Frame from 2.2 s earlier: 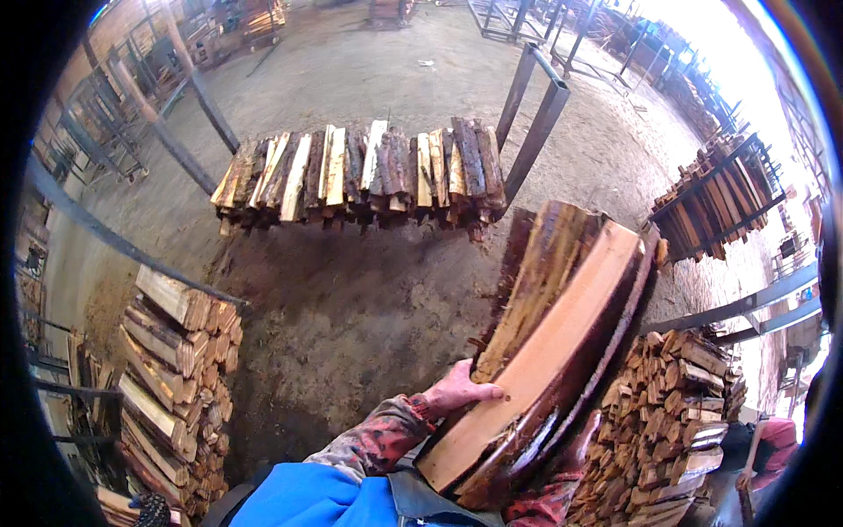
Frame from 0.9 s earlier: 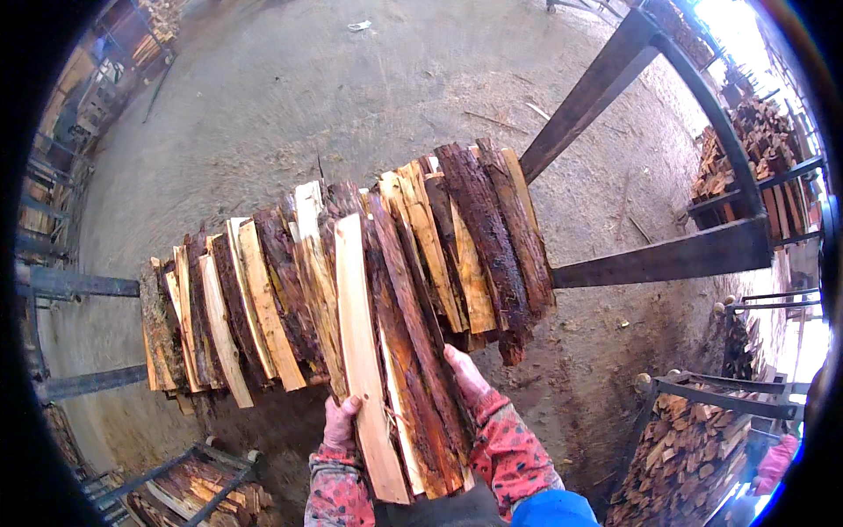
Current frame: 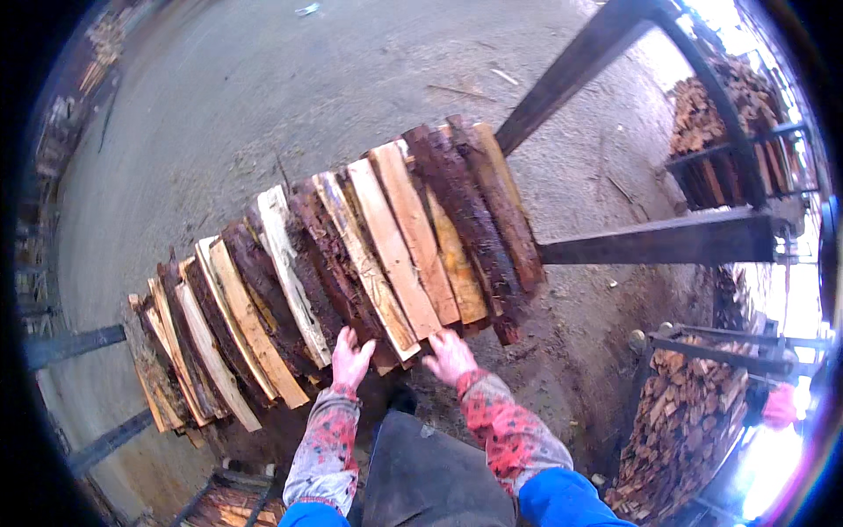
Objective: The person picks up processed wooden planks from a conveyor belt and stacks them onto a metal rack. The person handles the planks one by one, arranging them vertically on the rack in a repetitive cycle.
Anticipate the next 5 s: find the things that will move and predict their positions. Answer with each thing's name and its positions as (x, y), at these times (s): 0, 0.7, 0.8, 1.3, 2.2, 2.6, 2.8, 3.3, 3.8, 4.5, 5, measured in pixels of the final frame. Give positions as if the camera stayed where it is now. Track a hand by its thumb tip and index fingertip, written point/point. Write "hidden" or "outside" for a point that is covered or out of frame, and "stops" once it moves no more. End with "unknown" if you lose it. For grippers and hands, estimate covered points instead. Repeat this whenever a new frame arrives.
left hand: (372, 343)/(347, 327) (351, 407)/(339, 415) (358, 400)/(346, 409) (467, 316)/(455, 311) (562, 418)/(563, 413) (602, 454)/(604, 450) (601, 478)/(602, 474) (591, 487)/(591, 484) (597, 506)/(597, 502) outside outside
right hand: (425, 360)/(432, 335) (485, 436)/(489, 432) (491, 435)/(493, 432) (441, 485)/(432, 487) (480, 503)/(468, 501) (481, 523)/(471, 518) outside outside outside outside outside

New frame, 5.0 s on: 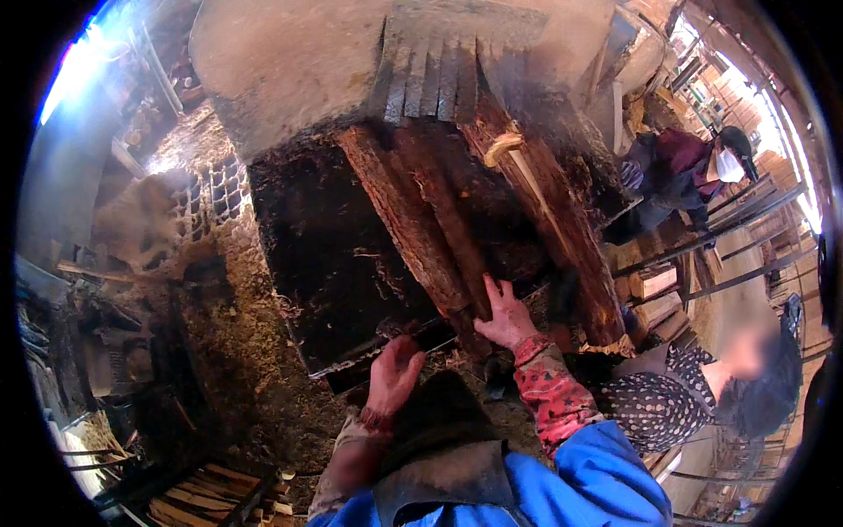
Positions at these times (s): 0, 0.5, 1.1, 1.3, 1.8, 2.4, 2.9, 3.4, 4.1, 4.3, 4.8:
bunch of bark-covered slabs: (414, 235) (414, 229) (421, 246) (440, 240) (437, 240) (375, 292) (338, 268) (332, 253) (339, 257) stops
flat plank with orange cut face: hidden hidden hidden hidden hidden hidden hidden hidden (402, 192) (401, 200) (386, 224)
left hand: (419, 355)/(406, 340) (446, 283)/(419, 271) (428, 313)/(403, 286) (448, 331)/(427, 303) (441, 328)/(431, 319) (392, 333)/(396, 328) (360, 307)/(353, 301) (353, 289)/(340, 286) (363, 287)/(339, 286) (362, 288)/(336, 285) (362, 290)/(342, 288)
right hand: (476, 321)/(489, 273) (482, 314)/(491, 276) (482, 310)/(489, 275) (485, 309)/(489, 278) (454, 330)/(473, 284) (411, 393)/(425, 341) (374, 375)/(383, 326) (375, 349)/(381, 314) (453, 274)/(469, 243) (453, 278)/(474, 240) (428, 317)/(435, 297)

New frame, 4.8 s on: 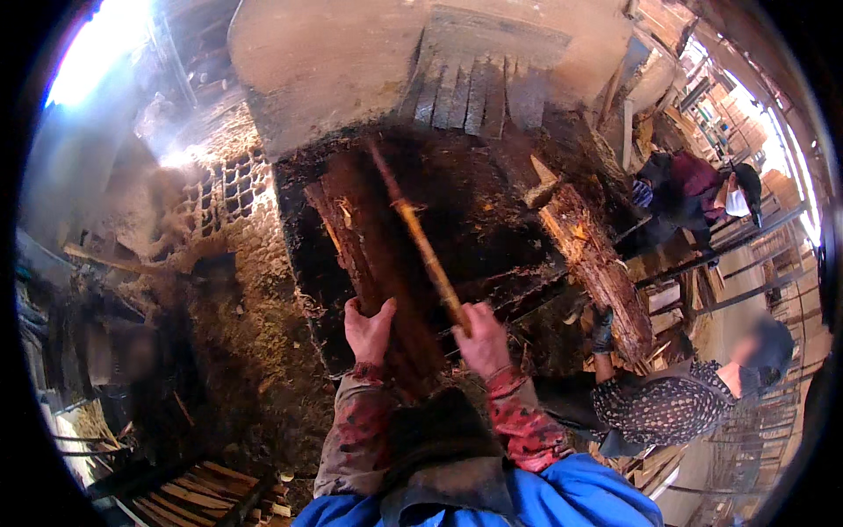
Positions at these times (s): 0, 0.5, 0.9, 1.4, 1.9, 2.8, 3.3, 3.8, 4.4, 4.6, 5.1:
bunch of bark-covered slabs: (369, 267) (368, 272) (369, 272) (369, 272) (366, 272) (370, 252) (374, 238) (365, 246) (360, 253) (358, 257) (348, 270)
flat plank with orange cut face: (419, 237) (405, 263) (404, 263) (407, 263) (407, 262) (401, 239) (409, 227) (397, 231) (402, 244) (400, 249) hidden
dark bark-covered slab: hidden (524, 169) (531, 182) (534, 213) (458, 275) (396, 265) (405, 250) hidden hidden hidden hidden
knotty bark-covered slab: hidden hidden hidden hidden hidden hidden hidden (446, 190) (416, 206) (419, 207) (377, 247)
left hand: (390, 301)/(369, 298) (388, 301)/(367, 300) (387, 302)/(368, 299) (385, 304)/(369, 302) (390, 305)/(368, 300) (383, 287)/(363, 285) (389, 270)/(369, 269) (395, 274)/(369, 272) (388, 284)/(361, 282) (384, 287)/(362, 285) (368, 300)/(349, 296)
right hand: (455, 330)/(463, 311) (494, 276)/(500, 264) (550, 228)/(572, 209) (540, 279)/(563, 253) (480, 386)/(501, 355) (400, 348)/(430, 310) (408, 325)/(429, 290) (452, 290)/(470, 260) (456, 282)/(477, 258) (464, 284)/(484, 264) (417, 309)/(432, 289)

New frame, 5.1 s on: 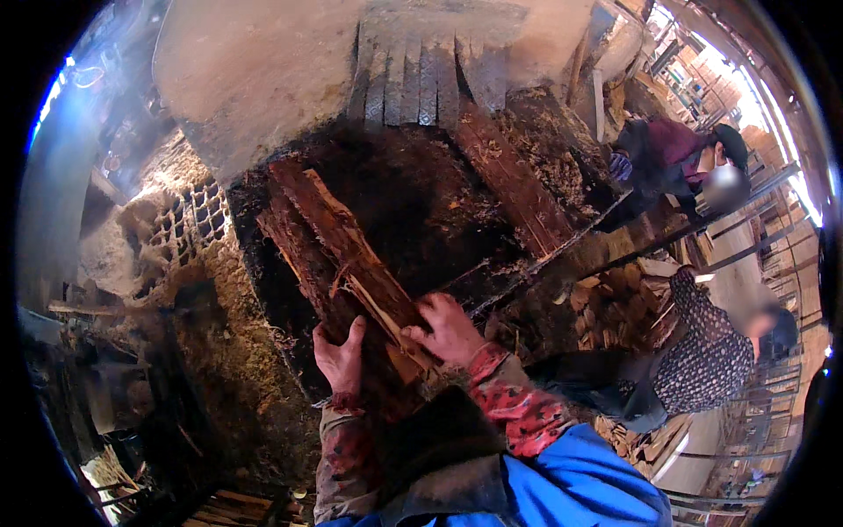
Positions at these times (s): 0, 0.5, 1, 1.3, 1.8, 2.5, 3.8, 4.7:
bunch of bark-covered slabs: (329, 290) (328, 291) (333, 280) (338, 275) (337, 272) (338, 276) stops
long reddish bark slab: (511, 182) (516, 200) (494, 231) (399, 236) (357, 229) (364, 235) hidden hidden
narrow pale plank: hidden hidden hidden hidden (456, 213) (445, 211) (396, 246) hidden
thin bark-edged plank: hidden hidden hidden hidden hidden (492, 139) (508, 166) (383, 229)
left hand: (356, 320)/(336, 318) (357, 322)/(337, 319) (367, 316)/(342, 313) (370, 308)/(343, 307) (373, 306)/(341, 307) (370, 313)/(345, 310) stops
right hand: (412, 324)/(424, 298) (550, 227)/(560, 217) (532, 310)/(545, 294) (461, 315)/(465, 297) (419, 310)/(425, 283) (472, 292)/(478, 256) (535, 213)/(547, 198) (463, 324)/(466, 303)

